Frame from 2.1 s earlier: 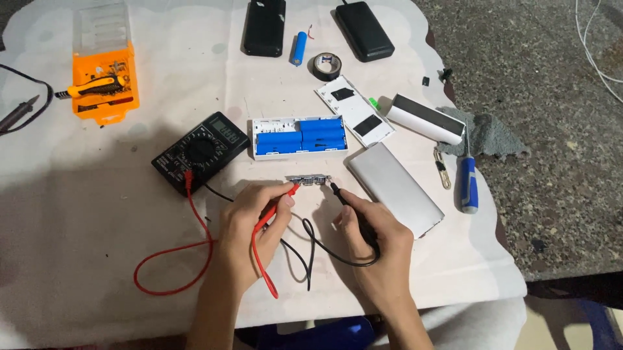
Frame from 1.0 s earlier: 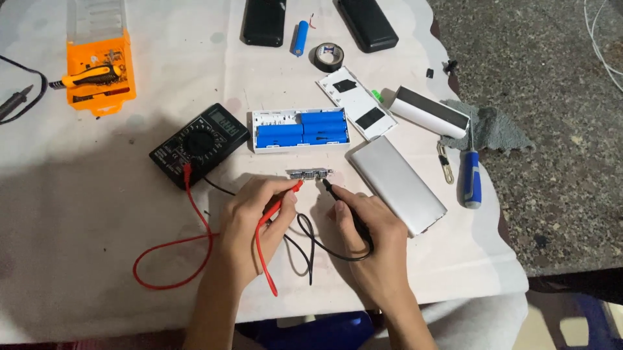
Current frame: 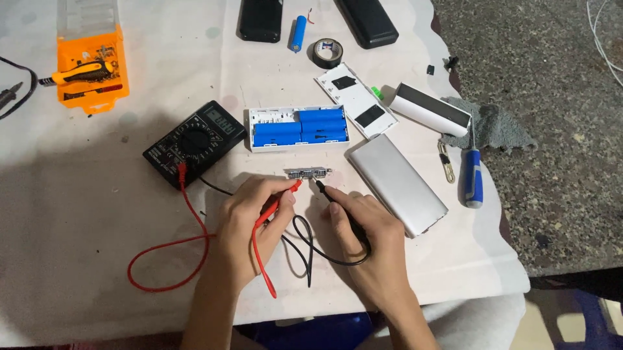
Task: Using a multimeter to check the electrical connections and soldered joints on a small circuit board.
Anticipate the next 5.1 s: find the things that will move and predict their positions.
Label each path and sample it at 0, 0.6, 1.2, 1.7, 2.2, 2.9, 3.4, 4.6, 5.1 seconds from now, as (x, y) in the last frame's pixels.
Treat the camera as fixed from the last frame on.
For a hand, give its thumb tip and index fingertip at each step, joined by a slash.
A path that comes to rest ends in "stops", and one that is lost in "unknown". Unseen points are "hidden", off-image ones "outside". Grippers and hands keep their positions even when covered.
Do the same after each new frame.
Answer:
left hand: (288, 196)/(292, 187) (289, 196)/(294, 185) (289, 197)/(296, 185) (291, 196)/(297, 183) (291, 196)/(298, 184) (291, 194)/(298, 182) (292, 194)/(297, 182) (288, 197)/(295, 186) (275, 194)/(281, 186)
right hand: (334, 209)/(322, 192) (334, 208)/(323, 193) (332, 209)/(321, 192) (333, 209)/(321, 193) (333, 207)/(321, 190) (334, 206)/(322, 190) (336, 206)/(324, 186) (346, 205)/(336, 191) (344, 205)/(334, 191)

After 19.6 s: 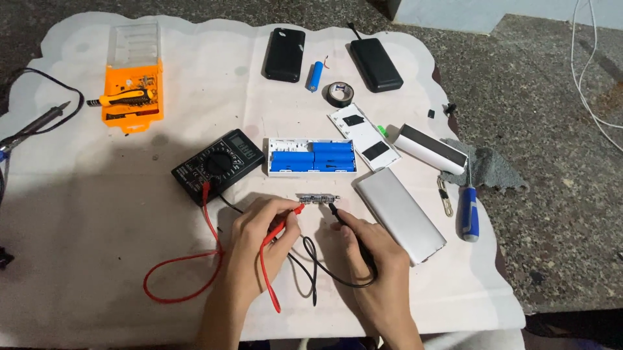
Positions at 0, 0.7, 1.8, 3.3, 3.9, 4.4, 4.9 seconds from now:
black multimeter probe: (350, 231) (344, 231) (338, 232) (342, 237) (339, 245) stops
right hand: (345, 232)/(337, 212) (337, 232)/(330, 209) (336, 234)/(329, 213) (337, 241)/(332, 220) (337, 250)/(334, 224) (338, 253)/(335, 226) (337, 255)/(335, 226)

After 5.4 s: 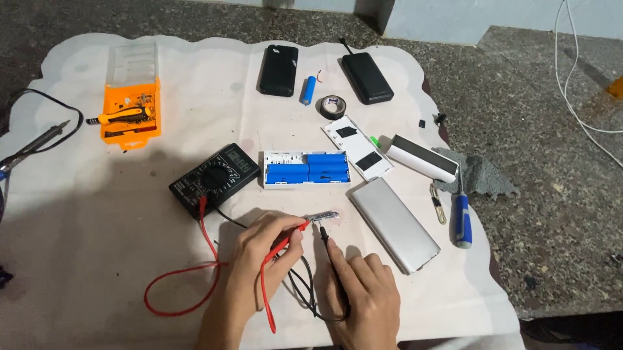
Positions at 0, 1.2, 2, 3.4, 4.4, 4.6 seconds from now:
red multimeter probe: (285, 242) (290, 244) (284, 248) (276, 249) stops
black multimeter probe: (332, 261) (345, 268) (345, 267) (333, 251) stops
left hand: (297, 234)/(303, 224) (304, 235)/(307, 230) (295, 237)/(298, 236) (290, 241)/(289, 243) (287, 240)/(288, 240) (284, 241)/(286, 242)
right hand: (331, 270)/(332, 240) (343, 269)/(346, 253) (345, 265)/(341, 249) (321, 248)/(314, 242) stops

